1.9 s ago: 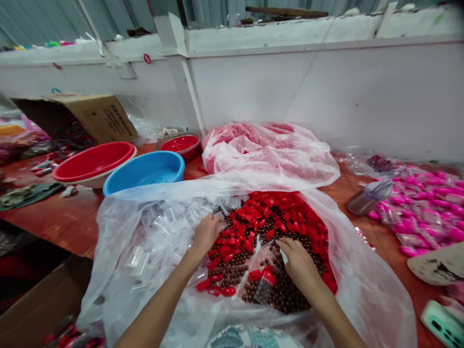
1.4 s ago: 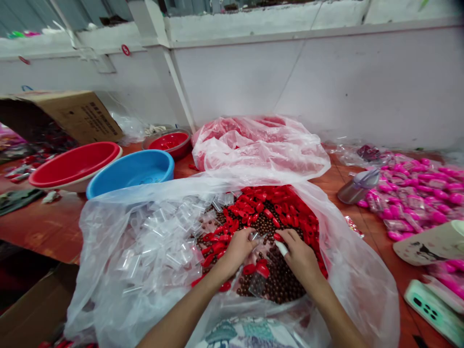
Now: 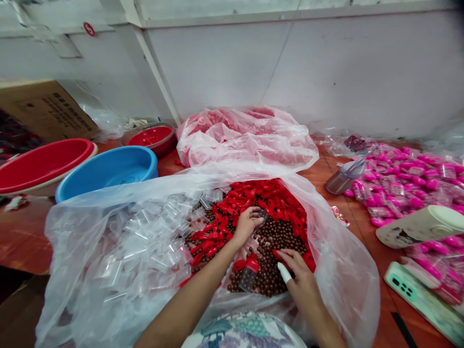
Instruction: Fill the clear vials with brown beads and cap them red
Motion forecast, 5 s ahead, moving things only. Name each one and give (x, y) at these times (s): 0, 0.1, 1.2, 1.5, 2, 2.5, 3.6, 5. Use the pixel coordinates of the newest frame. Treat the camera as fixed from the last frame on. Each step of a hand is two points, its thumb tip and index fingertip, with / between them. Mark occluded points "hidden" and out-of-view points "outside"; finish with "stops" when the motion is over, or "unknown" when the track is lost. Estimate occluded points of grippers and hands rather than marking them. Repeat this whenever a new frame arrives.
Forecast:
clear plastic vial: (258, 216) (260, 216) (254, 252) (254, 255) (258, 270) (258, 266) (252, 278) (251, 281)
red plastic cap: (277, 254) (276, 255) (265, 242) (267, 251) (267, 254) (260, 259) (249, 266) (250, 271)
left hand: (265, 219)/(261, 210) (265, 220)/(261, 210) (254, 256)/(256, 238) (252, 260)/(257, 241) (261, 274)/(263, 257) (259, 271)/(261, 254) (250, 252)/(261, 247) (252, 253)/(259, 247)
right hand: (286, 267)/(275, 253) (288, 268)/(276, 251) (275, 248)/(272, 234) (277, 250)/(274, 233) (279, 249)/(285, 228) (272, 258)/(270, 246) (252, 286)/(251, 255) (260, 285)/(254, 262)

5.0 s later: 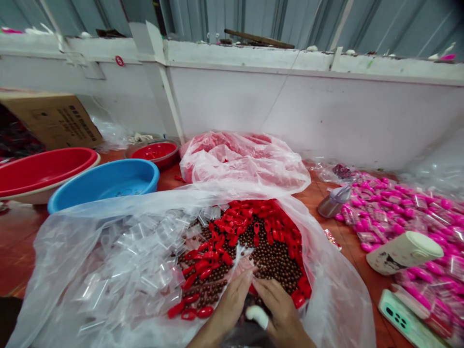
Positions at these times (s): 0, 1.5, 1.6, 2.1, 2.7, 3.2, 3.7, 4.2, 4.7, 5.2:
clear plastic vial: (250, 303) (248, 302) (249, 303) (251, 308) (246, 310) (222, 301) stops
red plastic cap: (252, 287) (250, 284) (250, 284) (250, 285) (244, 288) (216, 290) (216, 290) (216, 290) hidden hidden
clear plastic vial: hidden hidden hidden hidden hidden hidden hidden (196, 230) (251, 258) (266, 260)
left hand: (251, 272)/(257, 269) (246, 271)/(258, 263) (247, 271)/(258, 263) (247, 271)/(266, 289) (246, 274)/(263, 283) (230, 261)/(231, 247) (190, 243)/(192, 235) (199, 238)/(202, 230) (250, 261)/(252, 260) (267, 260)/(266, 258)
right hand: (258, 311)/(253, 283) (264, 296)/(261, 289) (265, 295)/(261, 290) (249, 318)/(253, 277) (246, 325)/(246, 280) (232, 329)/(231, 286) (253, 303)/(235, 284) (267, 279)/(252, 264) (295, 288)/(280, 264) (300, 284)/(286, 256)

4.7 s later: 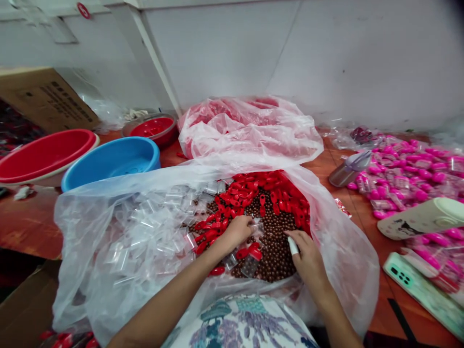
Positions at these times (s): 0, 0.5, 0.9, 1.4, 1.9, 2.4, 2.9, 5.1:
clear plastic vial: (256, 227) (271, 229) (273, 228) (258, 228) (252, 231) (253, 235) (258, 236) (254, 253)
red plastic cap: hidden hidden hidden (273, 201) (261, 221) (258, 226) (263, 227) (257, 240)
left hand: (255, 230)/(257, 228) (272, 229)/(271, 227) (274, 230)/(270, 226) (256, 231)/(255, 222) (249, 238)/(252, 226) (251, 243)/(254, 229) (252, 238)/(257, 229) (246, 228)/(262, 230)
right hand: (299, 252)/(285, 232) (304, 249)/(291, 225) (301, 243)/(290, 223) (274, 208)/(272, 198) (267, 229)/(260, 216) (268, 238)/(258, 226) (254, 248)/(260, 222) (253, 259)/(262, 224)

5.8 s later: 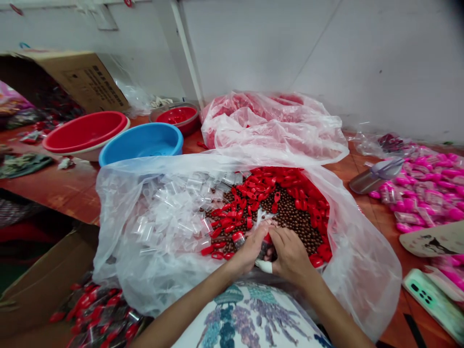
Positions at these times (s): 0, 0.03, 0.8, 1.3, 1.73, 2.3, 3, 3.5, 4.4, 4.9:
clear plastic vial: (264, 250) (263, 250) (251, 254) stops
red plastic cap: (267, 238) (266, 237) (254, 240) stops
clear plastic vial: hidden hidden (205, 228) (245, 225) (266, 217) (270, 214) (282, 201) (282, 202) (283, 222) (283, 228)
red plastic cap: hidden hidden hidden hidden (275, 196) (306, 223) (307, 230) (306, 223) (292, 214) (288, 219)
left hand: (269, 227)/(280, 234) (269, 228)/(280, 237) (212, 237)/(214, 221) (241, 211)/(249, 222) (268, 224)/(264, 217) (268, 211)/(271, 209) (279, 203)/(280, 198) (281, 205)/(280, 200) (285, 232)/(284, 217) (284, 237)/(283, 221)
right hand: (265, 255)/(266, 231) (266, 256)/(265, 232) (255, 267)/(257, 234) (264, 256)/(260, 234) (273, 202)/(272, 192) (305, 228)/(305, 214) (306, 237)/(310, 222) (306, 230)/(308, 217) (298, 224)/(293, 209) (282, 241)/(289, 214)

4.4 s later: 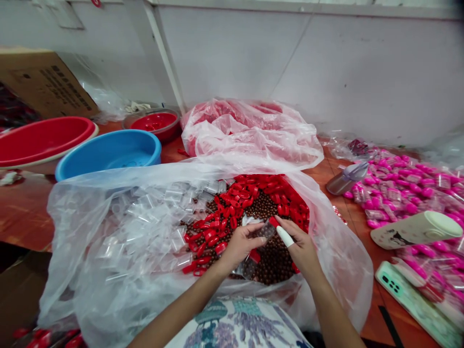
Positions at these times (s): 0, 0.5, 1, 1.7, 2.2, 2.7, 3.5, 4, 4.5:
clear plastic vial: (266, 231) (266, 237) (255, 253) (254, 257) (249, 265) (243, 265) (238, 267) (249, 268) (249, 268)
red plastic cap: (274, 222) (271, 227) (258, 239) (257, 241) (253, 250) (245, 249) (242, 250) (254, 257) (254, 257)
clear plastic vial: hidden hidden hidden hidden hidden hidden hidden (178, 236) (221, 231)
left hand: (269, 241)/(268, 225) (267, 247)/(267, 230) (253, 232)/(261, 235) (247, 230)/(266, 244) (254, 239)/(262, 253) (239, 235)/(252, 256) (223, 239)/(230, 238) (183, 242)/(183, 234) (220, 233)/(224, 222)
right hand: (280, 232)/(275, 217) (266, 251)/(271, 222) (255, 262)/(257, 233) (253, 269)/(260, 233) (254, 269)/(254, 244) (245, 271)/(245, 243) (241, 277)/(241, 245) (259, 242)/(246, 234) (251, 221)/(246, 214)

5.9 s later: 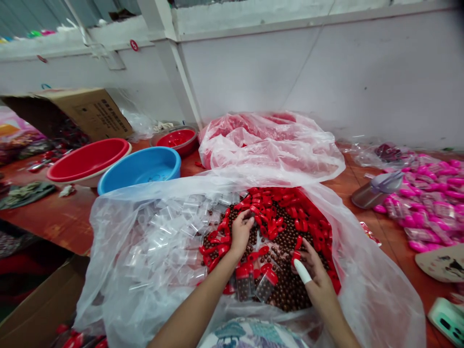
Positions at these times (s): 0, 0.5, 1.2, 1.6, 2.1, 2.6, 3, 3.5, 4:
clear plastic vial: (250, 220) (258, 230) (275, 257) (275, 262) (272, 263) (270, 268) (272, 268) (266, 276) (259, 275)
red plastic cap: (297, 253) (290, 252) (288, 250) (287, 253) (276, 250) (276, 253) (276, 254) (268, 257) (263, 256)
left hand: (254, 219)/(253, 211) (256, 235)/(254, 221) (275, 263)/(277, 248) (275, 265)/(277, 250) (273, 262)/(270, 250) (275, 266)/(273, 254) (275, 266)/(274, 254) (263, 249)/(272, 244) (253, 245)/(268, 242)
right hand: (298, 262)/(304, 242) (293, 259)/(291, 241) (289, 258)/(288, 240) (289, 261)/(296, 254) (273, 275)/(279, 244) (285, 265)/(280, 250) (273, 278)/(279, 249) (275, 280)/(272, 253) (295, 254)/(287, 252)

